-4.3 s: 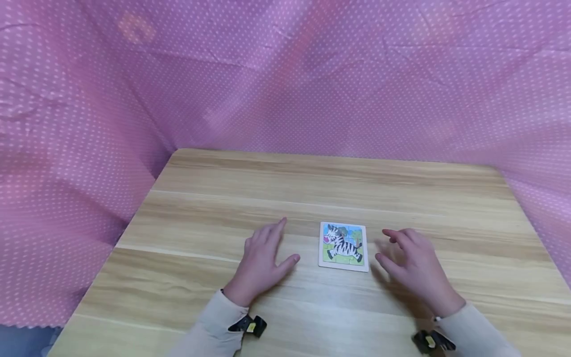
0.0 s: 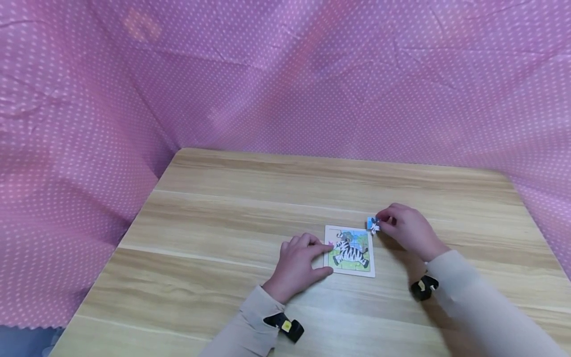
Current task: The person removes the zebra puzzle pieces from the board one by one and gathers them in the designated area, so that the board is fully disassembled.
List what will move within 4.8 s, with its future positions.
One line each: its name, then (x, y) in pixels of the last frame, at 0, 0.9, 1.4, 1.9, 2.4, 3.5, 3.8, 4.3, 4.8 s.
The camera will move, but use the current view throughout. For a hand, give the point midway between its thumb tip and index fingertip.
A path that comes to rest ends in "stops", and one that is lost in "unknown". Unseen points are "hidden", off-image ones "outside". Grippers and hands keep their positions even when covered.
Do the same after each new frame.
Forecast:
blue puzzle piece with zebra head: (373, 225) (394, 213) stops
right hand: (373, 222) (394, 211) (394, 211) (389, 212) (364, 225) (344, 236) stops

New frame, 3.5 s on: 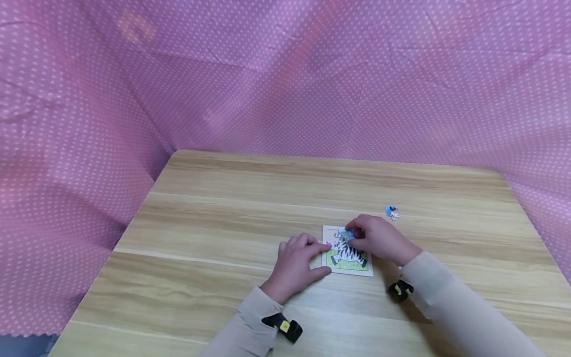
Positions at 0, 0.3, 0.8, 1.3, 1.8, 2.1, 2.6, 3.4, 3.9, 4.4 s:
puzzle piece with mane and dark bush: (345, 235) (346, 236) (345, 236) (347, 237) (345, 237) (345, 237) (346, 236) (344, 235) (354, 234) (380, 230)
right hand: (342, 237) (342, 238) (342, 238) (343, 240) (344, 237) (345, 236) (345, 236) (346, 232) (358, 229) (383, 224)

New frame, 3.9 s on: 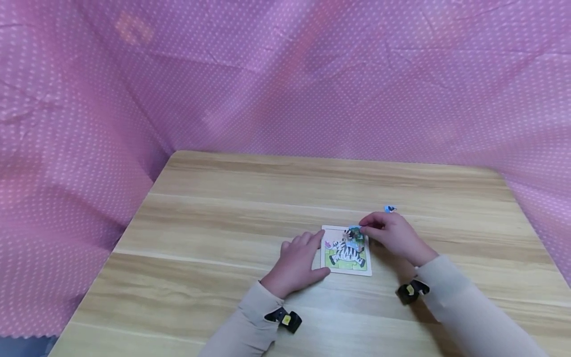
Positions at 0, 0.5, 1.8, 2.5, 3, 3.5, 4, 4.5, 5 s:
puzzle piece with mane and dark bush: (352, 233) (379, 229) (417, 215) stops
right hand: (356, 228) (381, 223) (417, 209) (415, 207) (414, 206) (399, 211) (379, 217) (361, 230) (356, 237)

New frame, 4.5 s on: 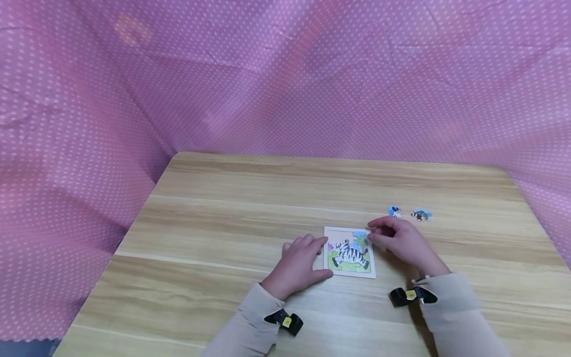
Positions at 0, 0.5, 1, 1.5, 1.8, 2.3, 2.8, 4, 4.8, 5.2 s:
puzzle piece with sky and green tree: (360, 238) (360, 237) (361, 238) (359, 239) (362, 238) (385, 230) (418, 224) (448, 215) stops
right hand: (364, 232) (359, 238) (359, 237) (360, 238) (361, 237) (386, 230) (419, 224) (445, 214) (441, 217) (399, 215)

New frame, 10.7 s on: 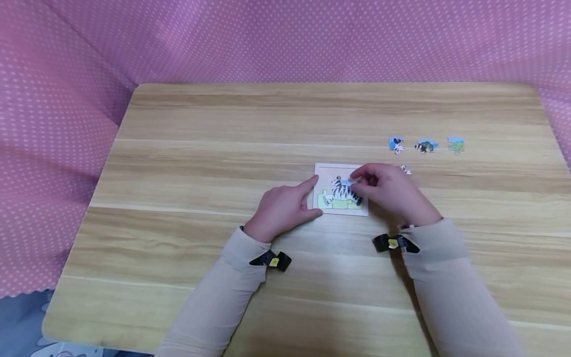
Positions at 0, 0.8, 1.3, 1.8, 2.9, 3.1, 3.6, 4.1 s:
puzzle piece with zebra stripes: (341, 187) (340, 187) (338, 189) (341, 187) (388, 178) (398, 177) (422, 175) (433, 175)
right hand: (347, 184) (339, 190) (339, 187) (341, 184) (388, 174) (400, 173) (424, 171) (433, 170)

